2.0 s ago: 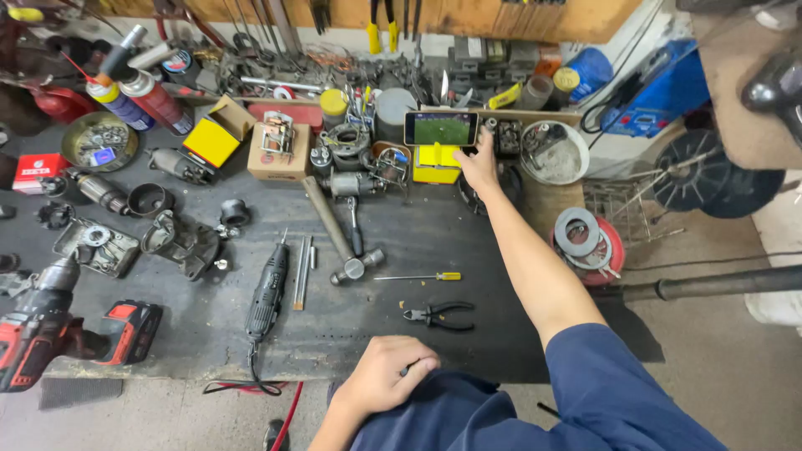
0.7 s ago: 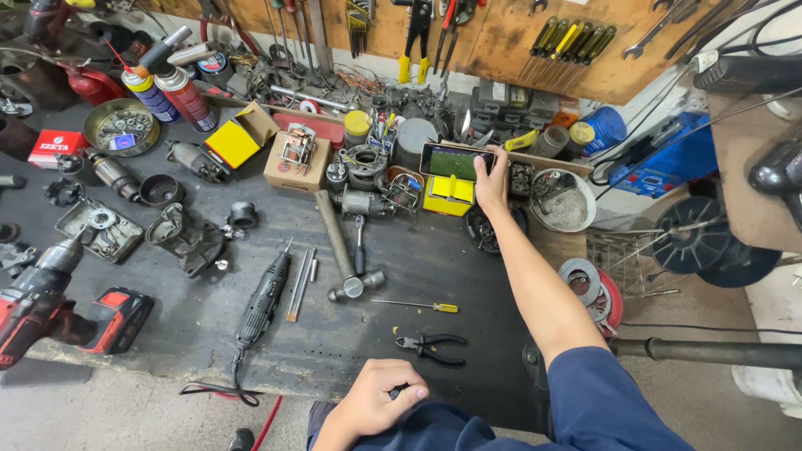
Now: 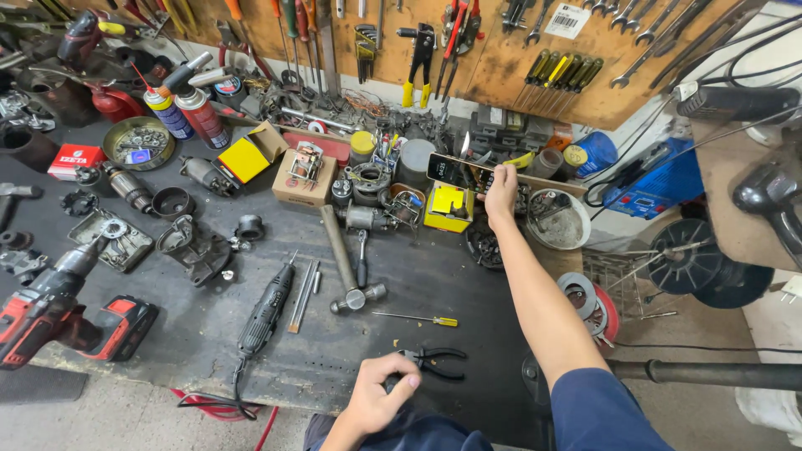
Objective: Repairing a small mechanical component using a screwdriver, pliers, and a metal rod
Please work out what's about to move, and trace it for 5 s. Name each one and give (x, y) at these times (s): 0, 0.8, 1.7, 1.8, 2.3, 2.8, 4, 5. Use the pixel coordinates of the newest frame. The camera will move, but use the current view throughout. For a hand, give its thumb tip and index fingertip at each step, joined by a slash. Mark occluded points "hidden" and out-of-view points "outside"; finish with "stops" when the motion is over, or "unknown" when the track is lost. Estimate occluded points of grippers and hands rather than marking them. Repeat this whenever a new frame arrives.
smartphone in tan case: (464, 174) (431, 396) (439, 415) (437, 417) (433, 422) (436, 423) (442, 420) (444, 419)
left hand: (413, 382)/(414, 384) (428, 374)/(434, 336) (419, 394)/(450, 356) (417, 398)/(448, 357) (411, 405)/(442, 363) (411, 403)/(443, 367) (427, 374)/(446, 366) (428, 373)/(450, 366)
right hand: (502, 167)/(493, 168) (465, 411)/(447, 397) outside/(440, 410) outside/(440, 416) outside/(432, 420) (457, 445)/(435, 400) (454, 406)/(457, 358) (461, 397)/(460, 362)

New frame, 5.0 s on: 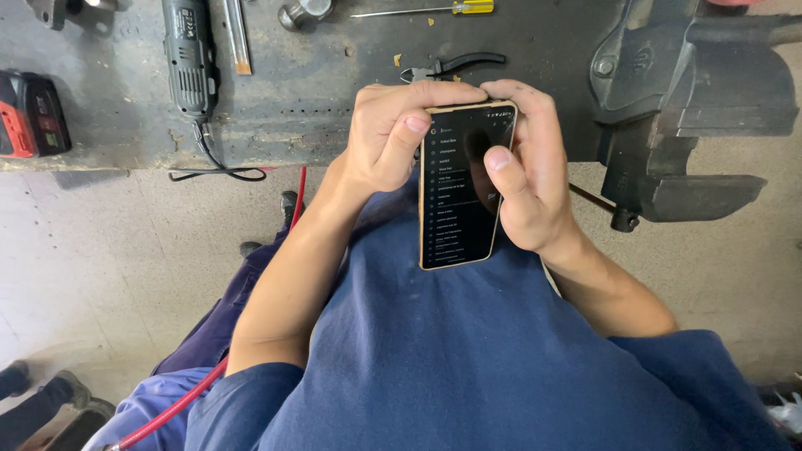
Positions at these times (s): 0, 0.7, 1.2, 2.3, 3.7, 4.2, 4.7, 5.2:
right hand: (494, 152)/(492, 83) (499, 148)/(491, 92) (496, 151)/(485, 96) (487, 142)/(490, 95) (498, 138)/(498, 94) (494, 138)/(495, 101) (492, 152)/(486, 100) (487, 147)/(483, 103)

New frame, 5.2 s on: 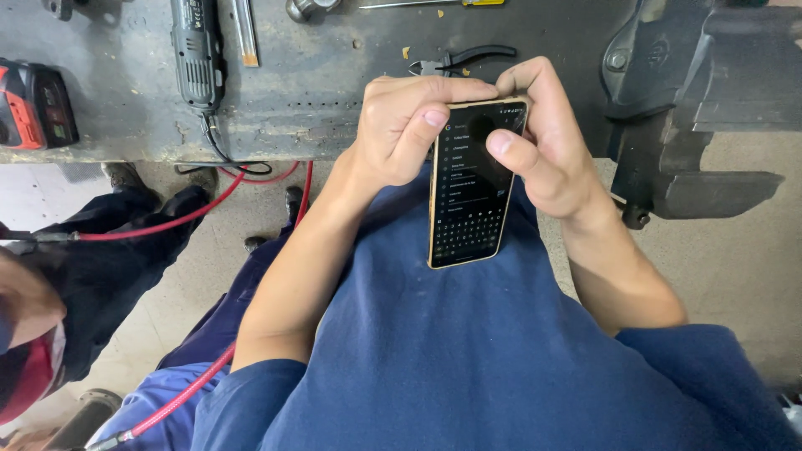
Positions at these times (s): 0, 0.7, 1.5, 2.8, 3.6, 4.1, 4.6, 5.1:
right hand: (499, 140)/(495, 95) (486, 154)/(471, 74) (485, 157)/(474, 81) (484, 159)/(472, 85) (488, 154)/(473, 82) (488, 154)/(473, 81) (493, 153)/(474, 80) (496, 142)/(475, 78)

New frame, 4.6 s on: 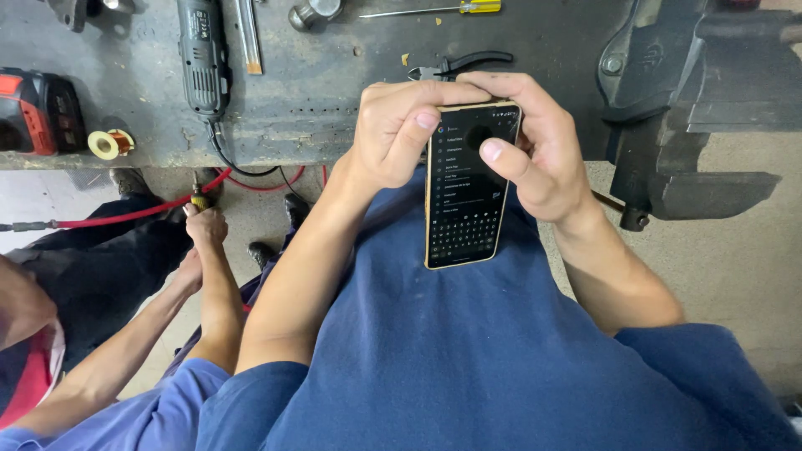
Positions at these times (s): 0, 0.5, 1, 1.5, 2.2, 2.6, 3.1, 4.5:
smartphone in tan case: (470, 184) (471, 183) (470, 183) (469, 183) (478, 185) (479, 186) (478, 183) (495, 175)
black pneumatic ratchet wrench: hidden hidden hidden hidden (407, 139) (409, 138) (406, 140) (432, 118)
left hand: (439, 116)/(478, 100) (438, 118)/(479, 98) (439, 116)/(477, 96) (438, 116)/(479, 100) (427, 153)/(431, 148) (428, 141)/(430, 149) (426, 142)/(427, 155) (457, 126)/(449, 131)
right hand: (487, 152)/(469, 82) (491, 142)/(470, 81) (490, 146)/(468, 80) (493, 147)/(469, 81) (501, 153)/(489, 102) (501, 156)/(489, 105) (509, 143)/(492, 101) (511, 143)/(515, 94)

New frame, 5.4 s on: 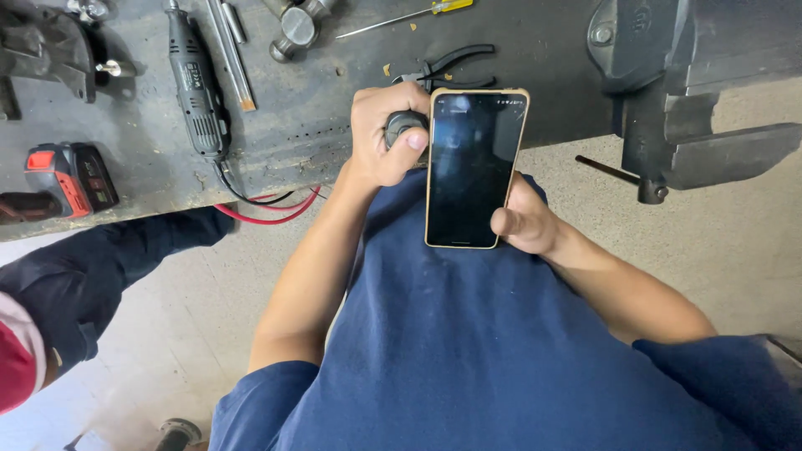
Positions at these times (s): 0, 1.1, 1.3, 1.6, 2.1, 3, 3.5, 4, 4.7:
smartphone in tan case: (471, 168) (470, 169) (469, 170) (468, 171) (470, 173) (525, 162) (541, 200) (539, 275) hidden
black pneumatic ratchet wrench: (405, 129) (408, 124) (408, 124) (406, 126) (409, 122) (421, 103) (424, 102) (422, 106) (635, 133)
left hand: (426, 135)/(430, 129) (433, 131)/(442, 116) (429, 131)/(441, 116) (422, 135)/(430, 123) (424, 126)/(434, 122) (433, 100)/(448, 111) (478, 127)/(454, 96) (462, 117)/(452, 86) (614, 159)/(614, 134)
right hand: (496, 225)/(459, 148) (501, 186)/(463, 141) (484, 191)/(459, 156) (490, 227)/(463, 148) (478, 255)/(456, 176) (593, 167)/(495, 137) (530, 224)/(534, 188) (511, 243)/(515, 236) (535, 238)/(529, 237)

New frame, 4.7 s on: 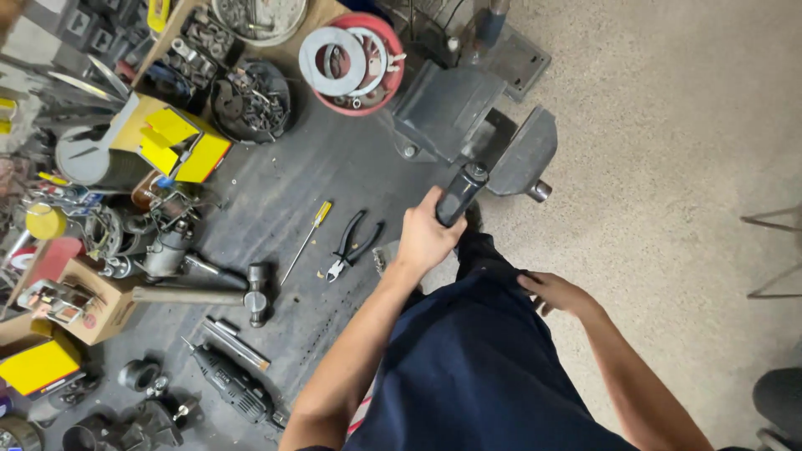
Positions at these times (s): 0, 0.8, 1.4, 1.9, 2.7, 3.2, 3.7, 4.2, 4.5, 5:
black pneumatic ratchet wrench: (459, 197) (461, 170) (463, 162) (460, 162) (458, 161) (451, 168) (462, 166) (484, 162) (492, 155) (481, 156)
metal vise handle: (539, 192) (489, 245) (505, 205) (577, 137) (515, 189) (518, 230) (612, 138) (552, 150) (517, 170) (496, 203)
left hand: (464, 219)/(450, 208) (477, 196)/(472, 186) (480, 189)/(471, 183) (472, 189)/(466, 186) (470, 185)/(462, 187) (464, 189)/(455, 194) (472, 188)/(448, 171) (492, 182)/(462, 160) (511, 159)/(495, 108) (497, 167)/(480, 142)
right hand: (518, 280)/(523, 276) (456, 286)/(440, 274) (503, 213)/(502, 209) (595, 129)/(589, 90) (527, 170)/(513, 168) (503, 262)/(481, 263) (583, 151)/(608, 97) (556, 115)/(559, 125) (531, 139)/(518, 155) (502, 195)/(491, 211)

